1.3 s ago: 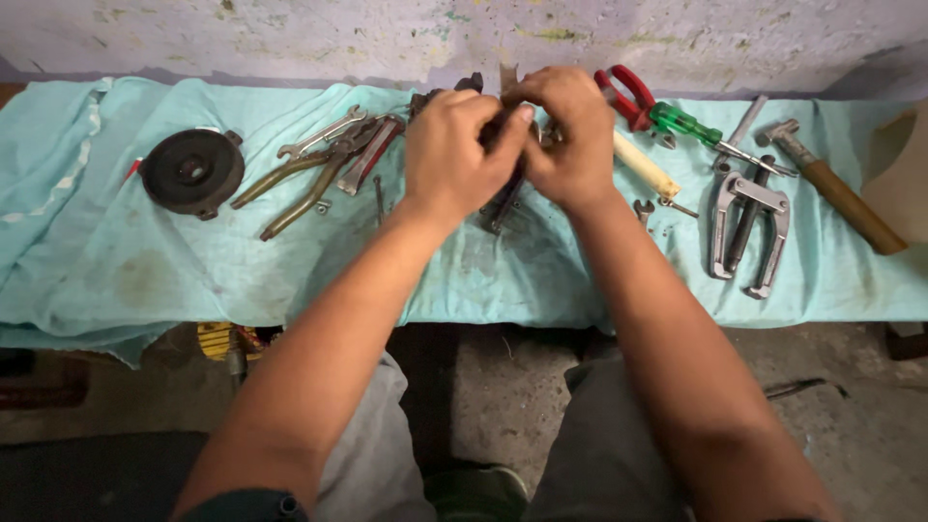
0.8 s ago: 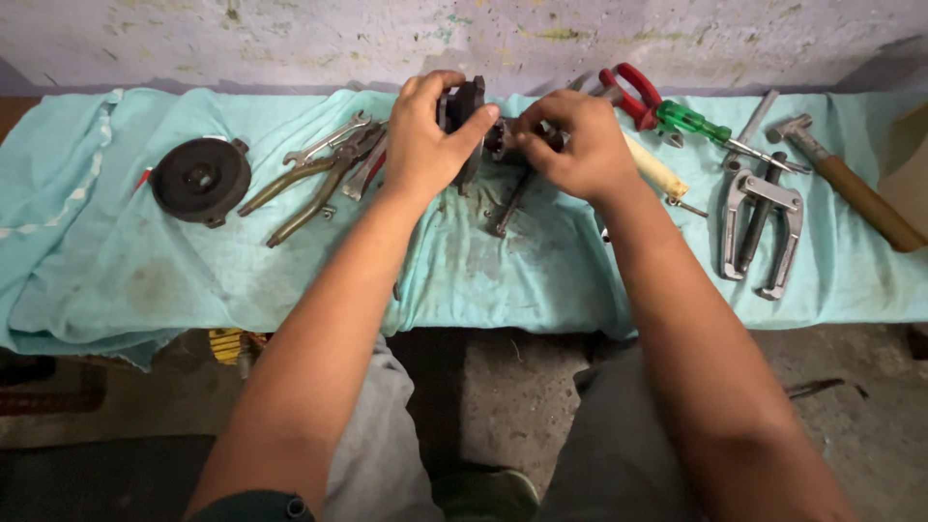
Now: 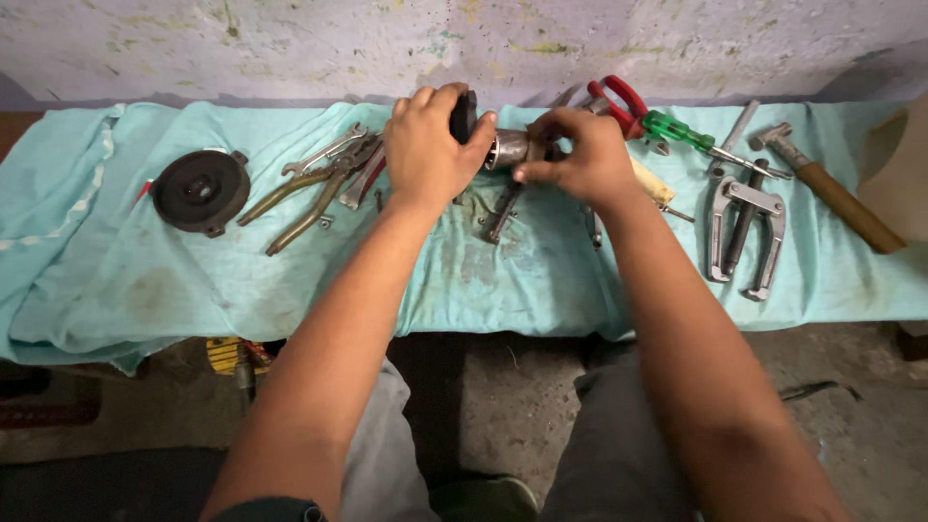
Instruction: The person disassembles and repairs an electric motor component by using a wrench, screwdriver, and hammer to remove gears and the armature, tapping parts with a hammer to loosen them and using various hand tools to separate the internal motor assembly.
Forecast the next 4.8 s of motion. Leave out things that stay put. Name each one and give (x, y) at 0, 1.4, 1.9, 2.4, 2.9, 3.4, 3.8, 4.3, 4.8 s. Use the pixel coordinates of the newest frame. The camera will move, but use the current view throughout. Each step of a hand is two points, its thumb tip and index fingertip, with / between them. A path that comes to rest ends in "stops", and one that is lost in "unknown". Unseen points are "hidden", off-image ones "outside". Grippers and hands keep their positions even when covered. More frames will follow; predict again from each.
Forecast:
brown sandpaper strip: (536, 151) (528, 154) (520, 159) hidden hidden hidden hidden hidden hidden
left hand: (490, 118)/(464, 89) (481, 146)/(469, 101) (481, 147)/(470, 99) (489, 141)/(469, 96) (483, 139)/(469, 102) (484, 137)/(468, 98) (480, 134)/(466, 97) stops
right hand: (520, 179)/(538, 135) (503, 187)/(514, 125) (503, 200)/(508, 115) (466, 210)/(518, 104) (500, 258)/(500, 119) (491, 230)/(525, 115) (490, 244)/(531, 131) (500, 248)/(530, 132) (503, 243)/(520, 129)

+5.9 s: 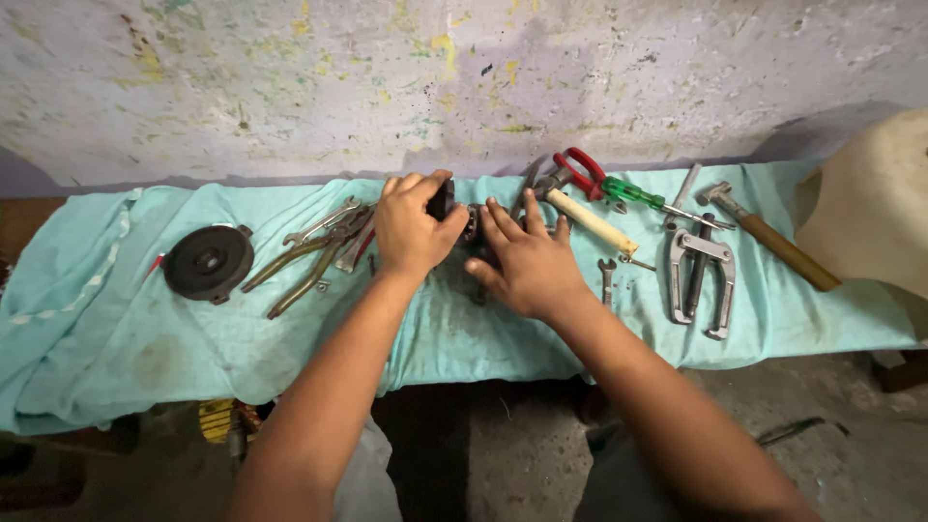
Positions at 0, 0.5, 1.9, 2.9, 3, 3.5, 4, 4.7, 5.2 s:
motor armature with black end housing: (448, 212) (450, 212) (452, 212) (456, 218) (455, 217) (454, 217) (454, 217) (453, 230) (448, 232)
brown sandpaper strip: hidden hidden (504, 223) (557, 242) (561, 260) (575, 273) stops
hammer with cream handle: (584, 216) (584, 216) (584, 216) (584, 216) (584, 216) (581, 220) (578, 214) (567, 262) (564, 271)
left hand: (461, 207)/(447, 174) (462, 206)/(449, 175) (464, 208)/(452, 175) (463, 209)/(450, 175) (463, 209)/(450, 174) (463, 210)/(449, 175) (466, 211)/(450, 174) (462, 234)/(448, 191) (460, 244)/(446, 196)
right hand: (470, 263)/(484, 204) (487, 264)/(498, 208) (502, 242)/(501, 196) (564, 260)/(540, 234) (568, 274)/(544, 246) (573, 242)/(569, 211) (574, 223)/(588, 208) (564, 275)/(576, 262) (571, 284)/(584, 276)

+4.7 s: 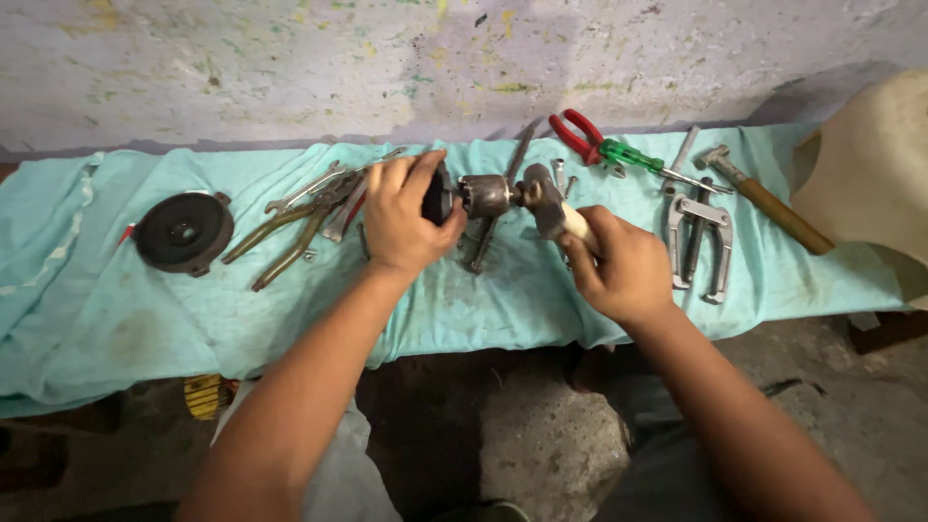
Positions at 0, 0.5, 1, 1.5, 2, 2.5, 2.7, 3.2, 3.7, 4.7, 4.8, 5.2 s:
motor armature with black end housing: (447, 194) (441, 197) (446, 198) (464, 194) (441, 176) (409, 178) (412, 182) (437, 188) (436, 187) (423, 162) (409, 136) (385, 141)
hammer with cream handle: (573, 222) (567, 234) (601, 200) (614, 199) (655, 232) (641, 219) (631, 218) stops
ball-peen hammer with brown handle: (764, 202) (764, 202) (764, 202) (764, 202) (764, 202) (764, 202) (764, 202) (768, 193) (775, 174) (571, 192) (563, 198) (540, 226)
green-handled screwdriver: (647, 162) (647, 162) (647, 162) (647, 162) (647, 162) (647, 162) (645, 155) (702, 154) stops
two-jaw gear puller: (697, 228) (697, 228) (697, 228) (697, 228) (697, 228) (697, 228) (723, 226) (698, 226) stops
left hand: (455, 199)/(440, 152) (454, 210)/(439, 157) (455, 206)/(441, 155) (480, 199)/(467, 148) (494, 188)/(503, 162) (469, 184)/(470, 144) (468, 190)/(473, 159) (483, 197)/(494, 180) (488, 203)/(502, 173) (440, 158)/(385, 120) (430, 136)/(376, 94) (396, 137)/(347, 89)
right hand: (564, 238)/(575, 225) (570, 248)/(582, 240) (591, 213)/(608, 207) (577, 196)/(587, 171) (571, 197)/(551, 163) (578, 196)/(587, 178) (663, 158)/(673, 137) (750, 193)/(768, 192) (768, 177)/(805, 172) (524, 194)/(549, 179) (518, 198)/(540, 182) (505, 192)/(510, 207)

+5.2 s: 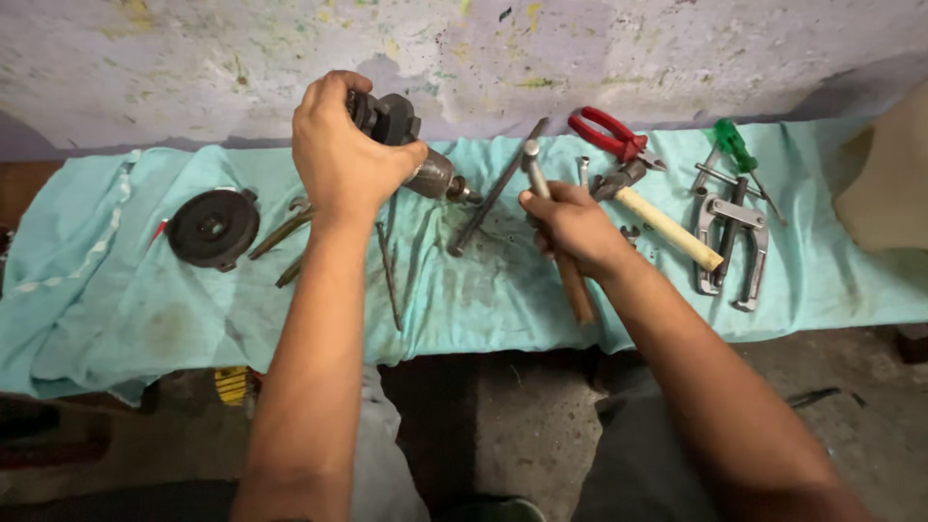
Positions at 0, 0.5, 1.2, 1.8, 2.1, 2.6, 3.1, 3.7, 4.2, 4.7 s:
motor armature with black end housing: (400, 142) (432, 128) (389, 143) (390, 142) (393, 139) (396, 139) (387, 137) (388, 131) (415, 133) (403, 126)
ball-peen hammer with brown handle: (557, 232) (531, 249) (515, 247) (523, 253) (521, 247) (527, 202) (536, 240) (528, 234) (544, 241) (511, 248)
long steel chisel rod: (499, 188) (499, 188) (499, 188) (499, 188) (499, 188) (499, 188) (499, 188) (499, 188) (549, 169) (537, 173)
left hand: (412, 137)/(363, 90) (466, 146)/(427, 66) (382, 84)/(360, 76) (381, 88)/(361, 75) (383, 85)/(363, 71) (383, 87)/(366, 74) (376, 87)/(359, 74) (360, 82)/(357, 57) (393, 70)/(368, 57) (395, 88)/(384, 41)
right hand: (522, 194)/(527, 208) (521, 188)/(499, 219) (504, 195)/(495, 222) (503, 195)/(498, 228) (507, 185)/(501, 221) (517, 177)/(501, 203) (510, 191)/(507, 197) (524, 202)/(514, 239) (543, 209)/(525, 242) (507, 220)/(493, 255)

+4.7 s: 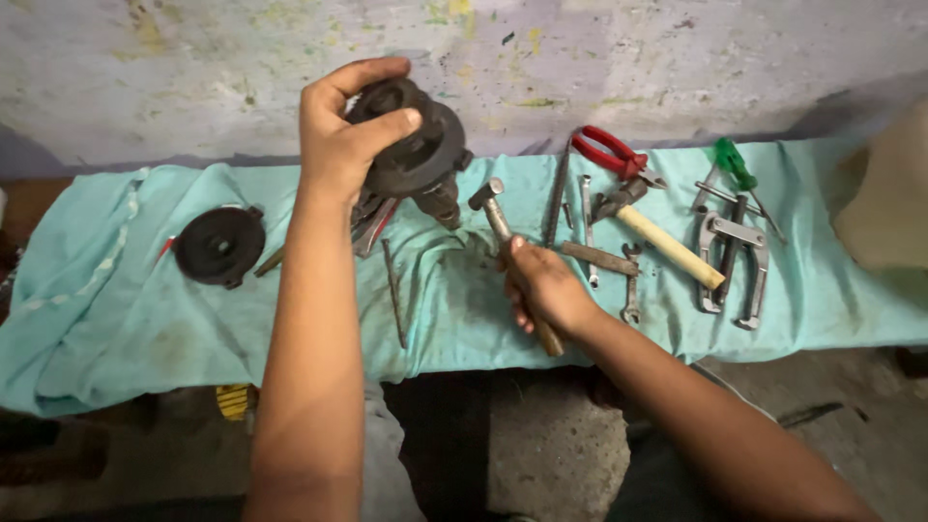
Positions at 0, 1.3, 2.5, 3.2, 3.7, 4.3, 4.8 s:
motor armature with black end housing: (415, 149) (379, 154) (376, 150) (374, 158) (380, 153) (382, 154) (388, 153)
ball-peen hammer with brown handle: (521, 268) (517, 225) (493, 265) (484, 275) (504, 231) (503, 243) (500, 278)
left hand: (408, 113)/(397, 68) (365, 104)/(350, 100) (357, 93)/(344, 93) (362, 102)/(345, 102) (361, 101)/(345, 101) (369, 112)/(345, 93) (390, 113)/(359, 80)
right hand: (516, 239)/(501, 272) (502, 212)/(488, 244) (497, 216)/(485, 245) (475, 235)/(474, 266) (489, 223)/(481, 255) (493, 225)/(485, 263) (503, 232)/(489, 267)

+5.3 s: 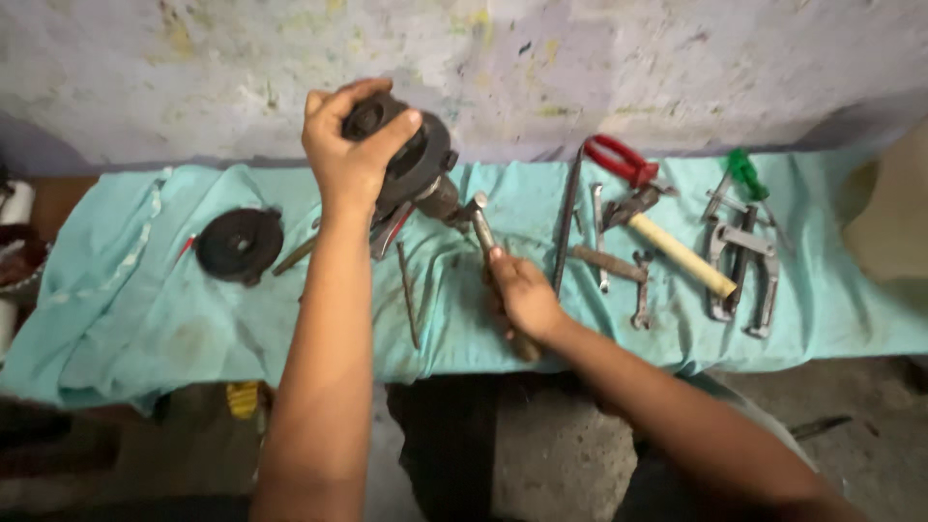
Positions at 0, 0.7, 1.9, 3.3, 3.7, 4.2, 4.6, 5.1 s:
ball-peen hammer with brown handle: (503, 278) (517, 259) (503, 266) (507, 266) (495, 282) (513, 262) (526, 254) (568, 206)
left hand: (412, 123)/(382, 93) (406, 122)/(378, 95) (402, 124)/(373, 97) (410, 129)/(378, 95) (399, 130)/(369, 99) stops
right hand: (495, 252)/(487, 287) (511, 231)/(504, 266) (508, 225)/(487, 246) (517, 225)/(494, 259) (509, 229)/(489, 263) (516, 232)/(495, 267) (524, 223)/(507, 263) (560, 206)/(523, 231)

